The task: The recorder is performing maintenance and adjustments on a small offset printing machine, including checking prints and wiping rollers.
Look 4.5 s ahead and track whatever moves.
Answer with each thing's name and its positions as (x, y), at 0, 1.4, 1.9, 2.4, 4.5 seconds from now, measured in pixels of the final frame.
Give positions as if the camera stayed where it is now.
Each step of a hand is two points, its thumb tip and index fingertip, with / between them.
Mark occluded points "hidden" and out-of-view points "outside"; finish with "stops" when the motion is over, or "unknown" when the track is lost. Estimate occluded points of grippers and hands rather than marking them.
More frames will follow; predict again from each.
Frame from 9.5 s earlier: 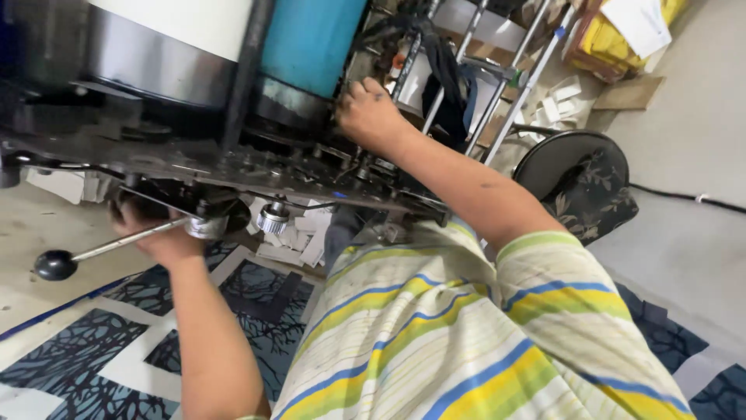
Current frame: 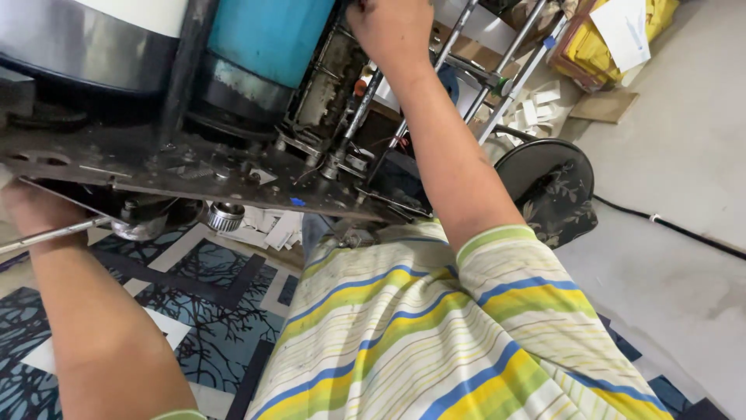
dark blue rag: (450, 87) (450, 87) (432, 67) (445, 65) (598, 219)
black handwheel: (134, 215) (87, 218) (91, 200) (107, 204) (127, 170)
left hand: (11, 155)/(39, 123) (62, 205)/(60, 183) (139, 191)/(65, 203) (166, 198)/(113, 192) (68, 133)/(52, 122)
right hand: (354, 2)/outside (427, 0)/outside (386, 43)/(406, 40) outside (651, 248)/(649, 243)

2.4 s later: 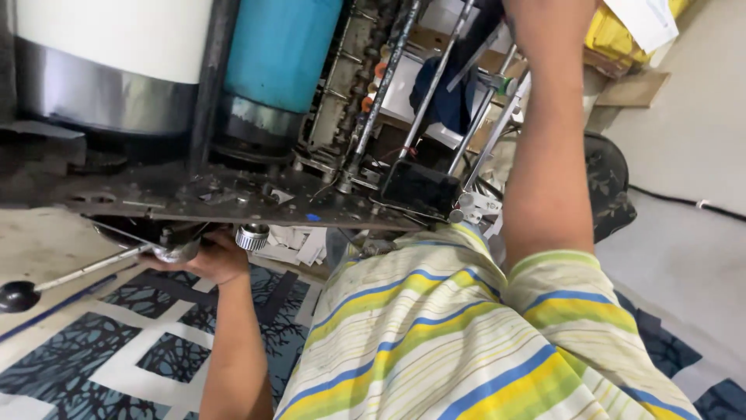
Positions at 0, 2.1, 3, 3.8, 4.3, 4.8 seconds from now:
dark blue rag: (452, 76) (637, 212) (543, 363) outside outside outside
black handwheel: (157, 234) (174, 201) (187, 195) (171, 250) stops
left hand: (207, 224)/(162, 223) (123, 174)/(110, 165) (179, 231)/(179, 223) outside/(384, 330) outside outside
right hand: outside (702, 238)/(699, 232) outside outside unknown

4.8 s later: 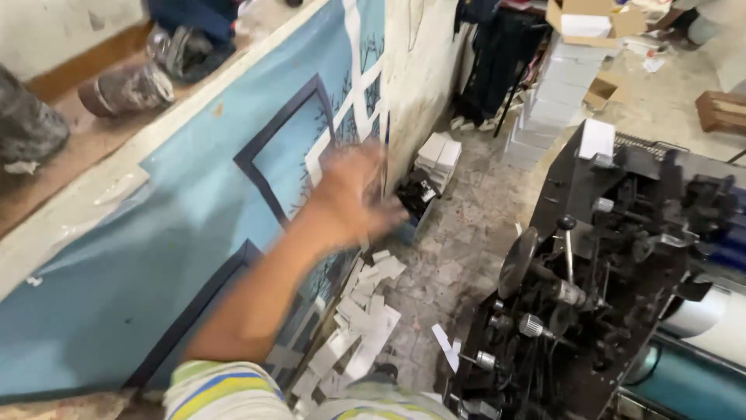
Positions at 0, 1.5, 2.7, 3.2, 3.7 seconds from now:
dark wiping sponge: hidden hidden outside outside (710, 329)
metal lever with black ball knob: (568, 249) (568, 249) (568, 230) (560, 230) (563, 233)
left hand: (383, 205)/(375, 156) (335, 336)/(340, 319) (580, 205)/(596, 200) (575, 205)/(592, 199) (575, 207)/(587, 205)
right hand: (585, 357)/(611, 343) outside outside outside (678, 341)/(723, 332)

